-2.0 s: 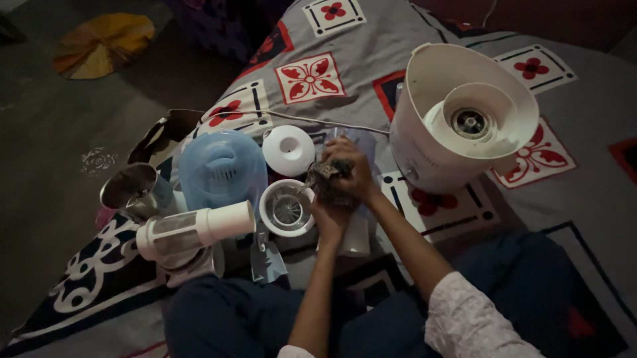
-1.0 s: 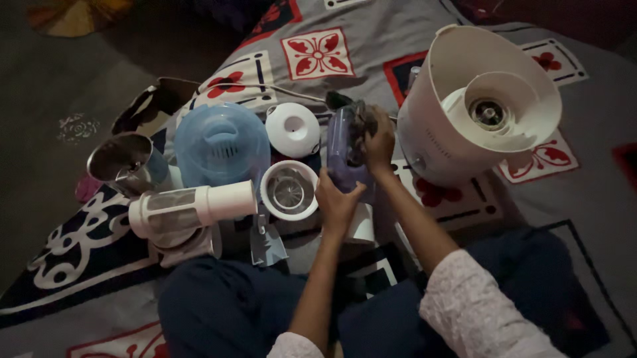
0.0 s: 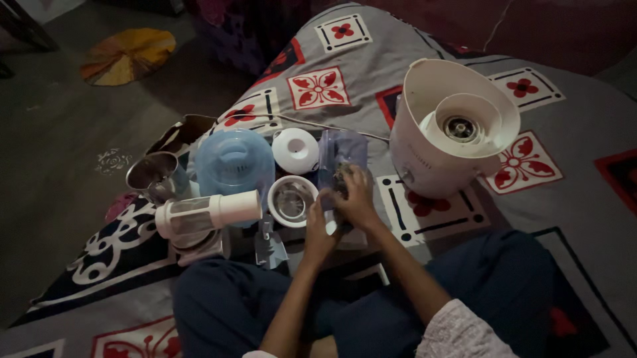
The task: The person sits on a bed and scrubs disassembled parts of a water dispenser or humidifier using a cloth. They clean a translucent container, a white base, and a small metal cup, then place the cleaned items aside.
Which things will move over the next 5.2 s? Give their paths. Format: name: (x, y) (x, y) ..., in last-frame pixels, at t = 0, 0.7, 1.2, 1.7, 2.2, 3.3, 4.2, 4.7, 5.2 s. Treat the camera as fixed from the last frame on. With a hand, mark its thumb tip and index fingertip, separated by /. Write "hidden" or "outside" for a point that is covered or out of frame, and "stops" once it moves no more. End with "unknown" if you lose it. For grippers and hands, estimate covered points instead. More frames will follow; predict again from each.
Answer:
dark patterned cloth: (343, 179) (345, 170) (363, 133) (362, 89) (368, 148) (327, 195) (332, 209) (329, 209) (325, 197)
translucent purple container with white end: (343, 169) (328, 148) (356, 70) (335, 57) (351, 91) stops
white-rimmed metal mesh filter basket: (293, 201) (289, 198) (288, 201) (295, 206) (286, 200) (324, 211) (320, 210) (320, 213) (315, 213)
left hand: (345, 224)/(319, 195) (312, 214)/(312, 199) (316, 217)/(312, 204) (322, 223)/(318, 210) (317, 221)/(319, 209) (326, 222)/(311, 205) (316, 223)/(322, 198) (321, 222)/(323, 199) (318, 220)/(306, 202)
right hand: (326, 193)/(341, 169) (323, 161)/(328, 141) (348, 86)/(354, 86) (355, 98)/(349, 82) (351, 172)/(355, 151) (325, 216)/(327, 188) (338, 213)/(334, 187) (337, 210)/(331, 192) (324, 211)/(324, 193)

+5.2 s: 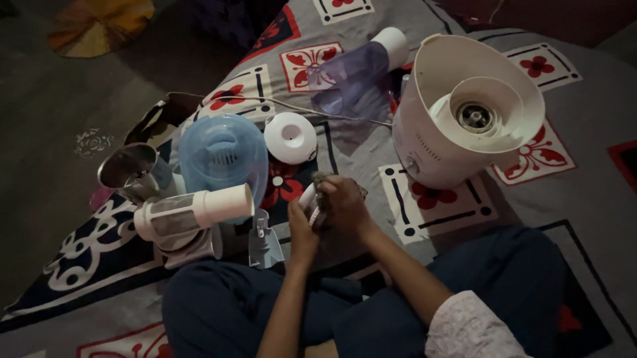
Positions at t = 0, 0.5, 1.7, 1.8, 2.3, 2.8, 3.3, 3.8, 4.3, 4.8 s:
dark patterned cloth: (323, 191) (329, 193) (332, 188) (335, 188) (332, 194) (328, 196) (331, 195) (337, 196) stops
right hand: (322, 206)/(323, 187) (321, 197)/(332, 186) (321, 200)/(334, 189) (326, 198)/(341, 184) (316, 206)/(319, 198) (319, 206)/(330, 199) (328, 199)/(334, 190) (317, 203)/(314, 193) (334, 197)/(340, 188) (314, 210)/(312, 199)

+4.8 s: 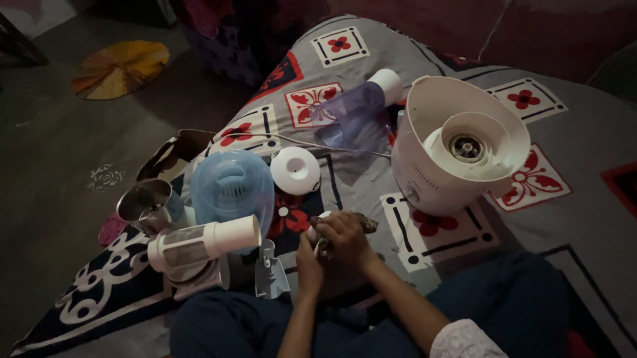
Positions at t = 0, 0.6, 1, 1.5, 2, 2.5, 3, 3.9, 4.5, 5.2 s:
dark patterned cloth: (346, 225) (346, 228) (337, 227) (344, 225) (340, 219) (344, 221) (336, 226) (343, 220) (330, 227) (338, 222)
left hand: (323, 242)/(314, 232) (322, 243)/(312, 231) (321, 242)/(307, 226) (328, 245)/(313, 235) (328, 243)/(312, 233) (322, 242)/(308, 225) stops
right hand: (321, 236)/(319, 226) (336, 229)/(346, 214) (338, 225)/(337, 214) (323, 234)/(321, 217) (335, 223)/(344, 209) (329, 231)/(326, 220) (325, 231)/(328, 214) (316, 235)/(313, 225) (326, 229)/(327, 212) (323, 234)/(321, 222)

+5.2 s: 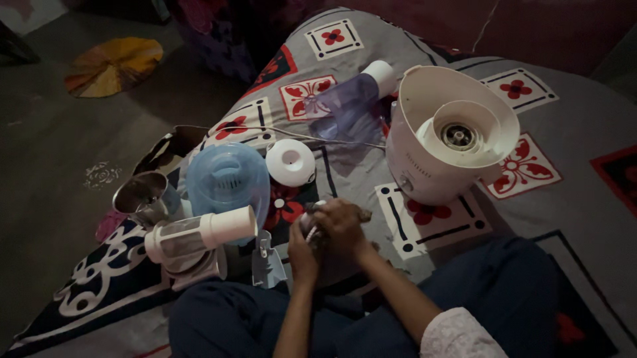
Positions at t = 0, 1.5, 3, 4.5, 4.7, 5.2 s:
dark patterned cloth: (333, 216) (324, 222) (326, 208) (326, 212) (325, 213) (320, 213)
left hand: (319, 233)/(302, 216) (307, 233)/(297, 215) (324, 238)/(311, 212) (318, 237)/(314, 219) (322, 240)/(310, 216) (323, 240)/(315, 227)
right hand: (319, 228)/(317, 216) (320, 225)/(322, 210) (322, 231)/(322, 202) (323, 228)/(327, 218) (323, 224)/(328, 213) (322, 232)/(319, 201)

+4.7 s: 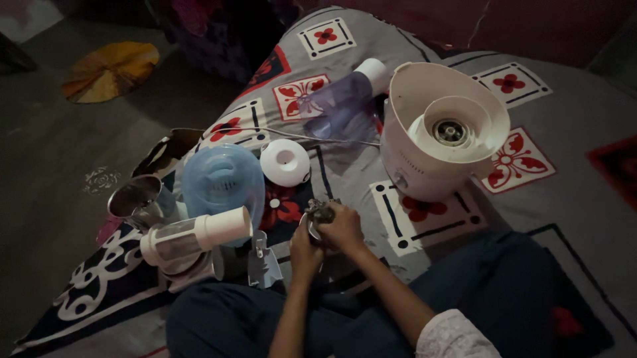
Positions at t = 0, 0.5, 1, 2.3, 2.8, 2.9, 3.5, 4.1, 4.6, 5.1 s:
dark patterned cloth: (321, 212) (316, 211) (327, 205) (306, 208) (343, 200) (343, 197) (317, 204) (313, 207) (337, 208) (334, 196)
white-rimmed metal mesh filter basket: (317, 226) (316, 225) (322, 224) (302, 217) (327, 221) (327, 222) (310, 219) (314, 229) (324, 225) (321, 217)
left hand: (319, 239)/(306, 215) (320, 239)/(312, 225) (327, 242)/(308, 213) (309, 232)/(311, 229) (322, 249)/(328, 239) (323, 247)/(329, 233) (317, 243)/(320, 226) (325, 240)/(318, 214) (326, 251)/(337, 231) (327, 242)/(332, 227)
right hand: (319, 223)/(324, 212) (318, 231)/(315, 200) (342, 216)/(341, 194) (301, 241)/(305, 224) (343, 196)/(343, 195) (342, 197)/(347, 190) (318, 214)/(318, 203) (318, 215)/(318, 208) (340, 196)/(333, 196) (342, 195)/(323, 203)

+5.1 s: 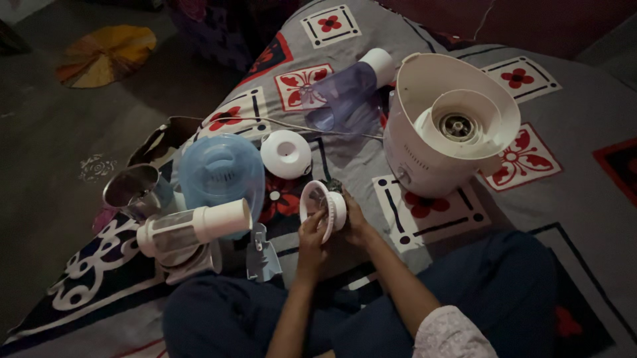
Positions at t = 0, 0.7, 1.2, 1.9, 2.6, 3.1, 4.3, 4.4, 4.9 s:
dark patterned cloth: (336, 189) (343, 191) (327, 196) (323, 203) (325, 206) (331, 216) (326, 218) (324, 217) (324, 211)
white-rimmed metal mesh filter basket: (322, 210) (316, 205) (321, 210) (317, 212) (317, 219) (319, 219) (314, 225) (312, 224) (310, 219)
left hand: (328, 235)/(333, 220) (327, 229)/(332, 210) (317, 222)/(301, 207) (303, 220)/(301, 208) (305, 214)/(302, 200) (315, 217)/(302, 202) (299, 216)/(302, 205) (296, 217)/(299, 205) (301, 223)/(299, 209)
right hand: (344, 187)/(325, 195) (349, 189)/(342, 200) (320, 213)/(326, 196) (313, 237)/(315, 204) (323, 212)/(323, 192) (323, 213)/(325, 212) (326, 214)/(323, 202) (324, 215)/(324, 204) (319, 213)/(333, 196)

